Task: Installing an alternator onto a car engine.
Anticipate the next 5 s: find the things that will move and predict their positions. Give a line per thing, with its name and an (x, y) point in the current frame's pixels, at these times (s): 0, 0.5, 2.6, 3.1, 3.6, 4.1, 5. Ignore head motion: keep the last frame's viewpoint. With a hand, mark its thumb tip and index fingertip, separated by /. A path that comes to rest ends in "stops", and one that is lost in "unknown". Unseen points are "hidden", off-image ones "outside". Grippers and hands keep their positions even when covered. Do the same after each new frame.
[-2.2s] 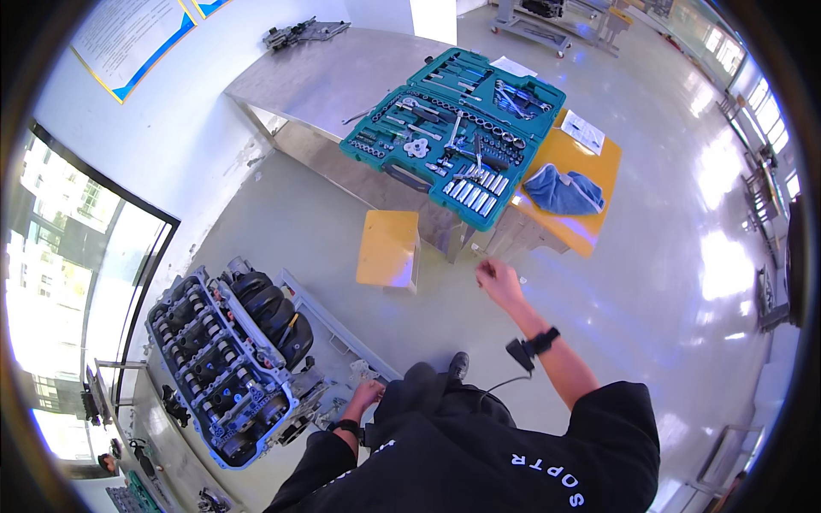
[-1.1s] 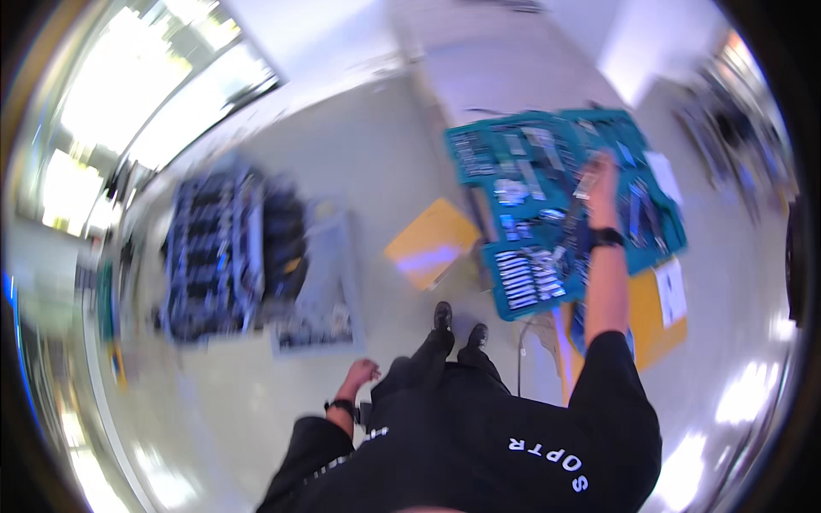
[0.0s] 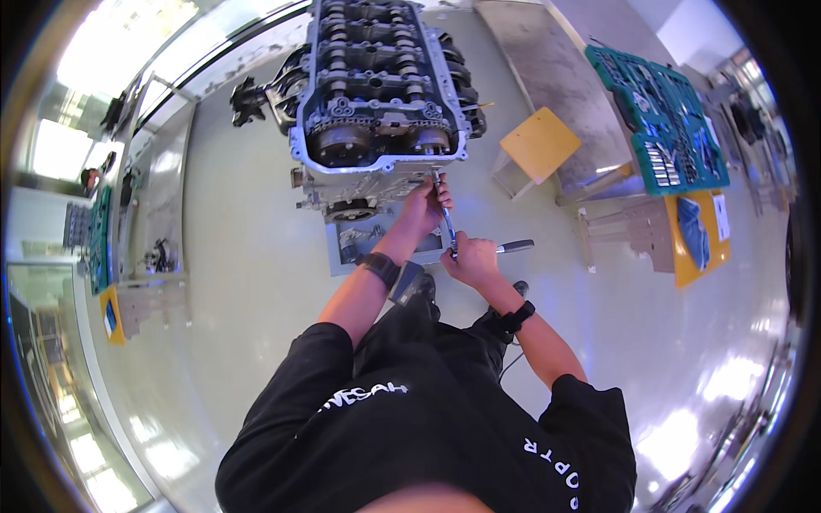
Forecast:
ratchet wrench with extension: (454, 241) (456, 236) (455, 229) (453, 230) (454, 231) (443, 244) (307, 246)
left hand: (430, 170)/(446, 172) (437, 166)/(453, 169) (436, 165)/(446, 170) (432, 161)/(440, 165) (431, 161)/(443, 163) (438, 174)/(447, 181) (330, 176)/(345, 179)
right hand: (451, 246)/(463, 244) (441, 248)/(457, 246) (436, 240)/(434, 240) (442, 242)/(437, 240) (436, 240)/(437, 241) (432, 253)/(432, 253) (349, 257)/(353, 259)

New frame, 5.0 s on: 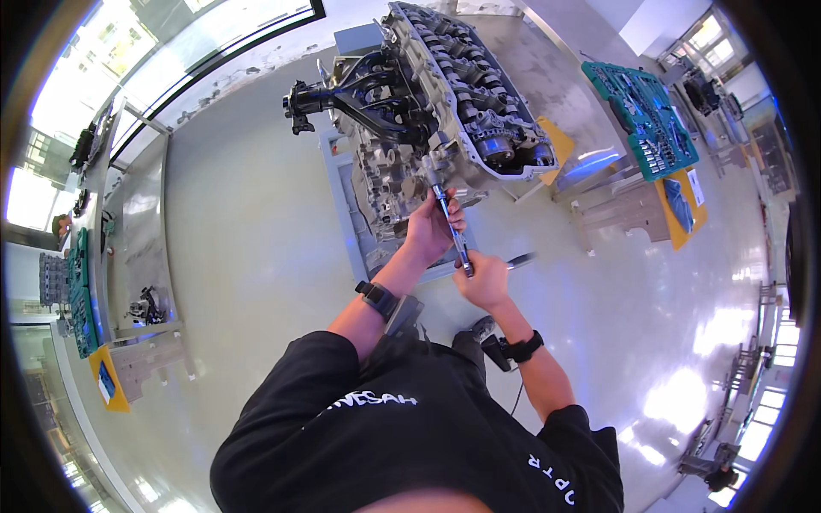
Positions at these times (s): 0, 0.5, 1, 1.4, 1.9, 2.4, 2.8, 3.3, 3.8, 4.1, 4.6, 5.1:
ratchet wrench with extension: (462, 253) (452, 257) (436, 252) (491, 295) (614, 261) (654, 146) (643, 126) (656, 134) stops
left hand: (432, 185)/(456, 188) (432, 181)/(448, 184) (420, 183)/(439, 187) (465, 216)/(478, 229) (437, 283)/(434, 287) (508, 243)/(506, 248) (519, 264)/(519, 266) (538, 245)/(538, 248) (565, 116)/(563, 114) (540, 77)/(537, 74) (474, 18)/(474, 20) outside
right hand: (462, 264)/(467, 265) (460, 260)/(453, 258) (435, 273)/(446, 269) (492, 308)/(494, 298) (612, 265)/(610, 271) (654, 147)/(657, 148) (643, 131)/(650, 127) (605, 87)/(602, 81) (578, 64)/(574, 58) (533, 34)/(527, 28) (526, 13)/(523, 11) outside

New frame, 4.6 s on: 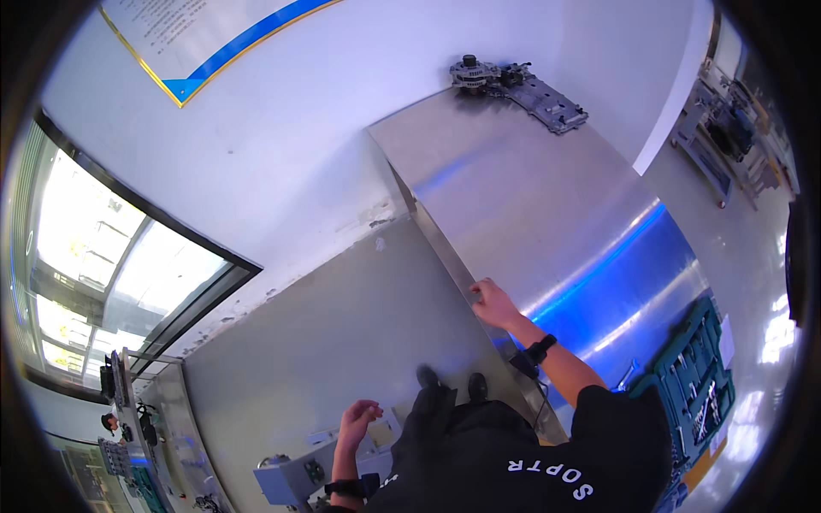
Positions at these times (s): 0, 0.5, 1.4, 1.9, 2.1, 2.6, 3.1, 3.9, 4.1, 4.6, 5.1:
silver alternator: (473, 76) (473, 76) (477, 77) (477, 89) (479, 100) (479, 137) (470, 138) (532, 286) (523, 396) outside outside
left hand: (374, 403)/(377, 400) (348, 251)/(354, 250) (338, 202)/(342, 206) (379, 155)/(382, 159) (418, 136)/(422, 139) (460, 131)/(466, 146) (466, 139)/(472, 155) (514, 266)/(517, 272) (532, 360)/(519, 379) (540, 511)/outside outside
right hand: (477, 300)/(474, 286) (471, 199)/(473, 189) (503, 89)/(507, 94) (501, 109)/(506, 113) (500, 126)/(503, 132) (480, 163)/(482, 170) (467, 159)/(464, 162) (513, 309)/(509, 310) (492, 407)/(490, 403) outside outside

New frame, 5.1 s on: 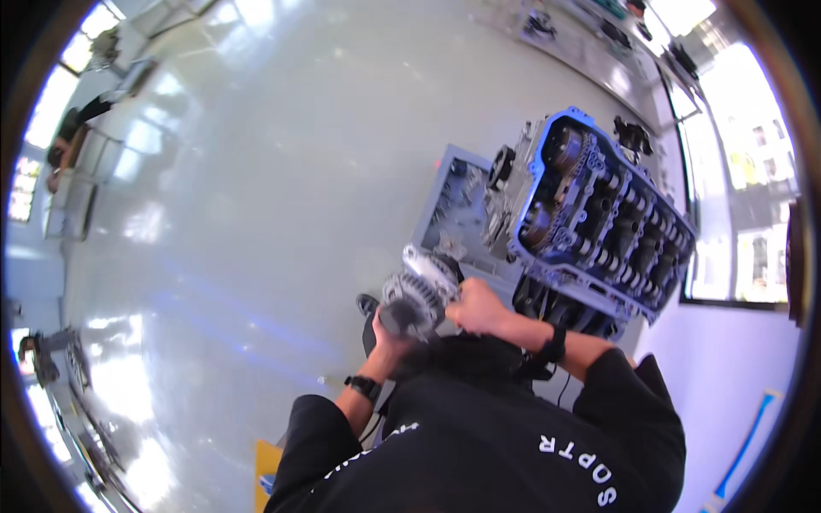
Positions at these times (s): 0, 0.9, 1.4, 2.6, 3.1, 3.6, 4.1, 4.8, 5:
silver alternator: (417, 299) (410, 246) (409, 222) (492, 114) (512, 172) (510, 205) (514, 199) (517, 199) (544, 194)
long mounting bolts: hidden (380, 248) (379, 206) (503, 72) (537, 36) (567, 50) (590, 62) (599, 74) (604, 78)
left hand: (384, 302)/(408, 293) (385, 244)/(378, 245) (385, 204)/(375, 206) (509, 74)/(503, 69) (539, 35)/(536, 30) (569, 51)/(568, 45) (591, 62)/(592, 58) (599, 74)/(599, 70) (606, 84)/(603, 80)
right hand: (453, 306)/(460, 315) (420, 231)/(416, 238) (416, 213)/(413, 215) (498, 104)/(494, 101) (515, 169)/(514, 167) (513, 201)/(513, 197) (520, 185)/(516, 188) (523, 177)/(509, 177) (549, 166)/(542, 167)

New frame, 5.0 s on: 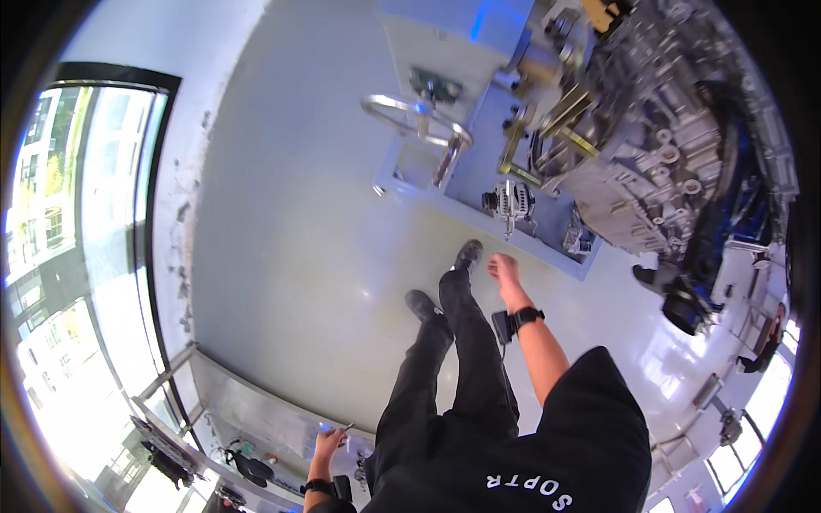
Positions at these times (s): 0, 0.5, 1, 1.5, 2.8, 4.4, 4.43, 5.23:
long mounting bolts: (344, 431) (267, 339) (195, 200) (244, 129) (463, 4) (505, 2) outside hidden
chrome handwheel: (416, 121) (427, 112) (440, 126) (434, 125) (419, 118) (435, 122) (424, 112) (443, 43)
car engine: (667, 147) (667, 147) (678, 180) (671, 144) (680, 116) (690, 166) (677, 138) (708, 162)
left hand: (340, 421)/(344, 426) (269, 292)/(274, 290) (205, 189)/(203, 201) (261, 122)/(248, 130) (481, 17)/(475, 0) outside (508, 1)/outside outside
right hand: (496, 248)/(499, 249) (436, 165)/(436, 173) (467, 165)/(464, 179) (396, 130)/(394, 145) (407, 129)/(406, 141) (429, 154)/(441, 154) (441, 170)/(454, 170) outside

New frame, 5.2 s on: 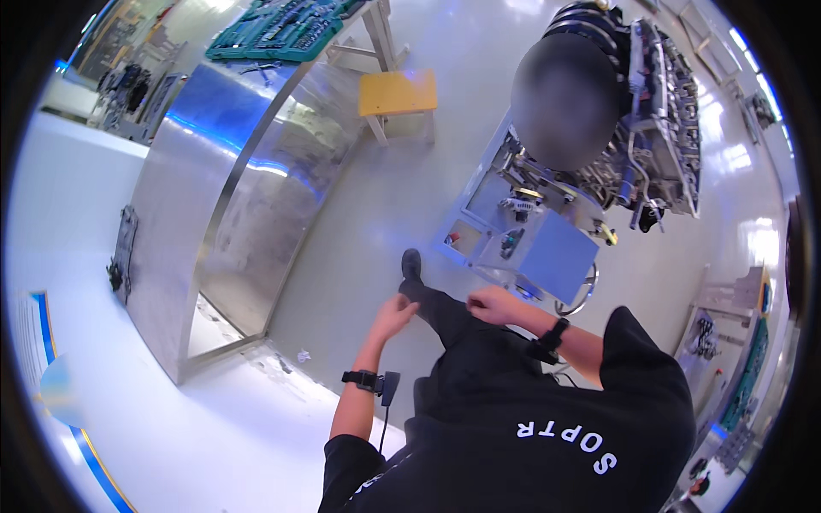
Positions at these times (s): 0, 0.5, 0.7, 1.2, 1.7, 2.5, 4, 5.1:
silver alternator: hidden hidden hidden (521, 206) (524, 209) (526, 222) (514, 208) (473, 166)
long mounting bolts: hidden hidden hidden (361, 155) (375, 146) (375, 144) (382, 143) hidden
left hand: (416, 302)/(409, 305) (343, 232)/(336, 245) (361, 171)/(352, 183) (371, 156)/(363, 158) (383, 147)/(377, 149) (383, 146)/(376, 147) (389, 145)/(383, 145) (386, 149)/(379, 157)
right hand: (475, 304)/(474, 302) (435, 196)/(433, 199) (449, 186)/(451, 191) (511, 214)/(516, 223) (511, 215)/(509, 221) (510, 228)/(511, 232) (511, 217)/(510, 217) (481, 164)/(486, 171)

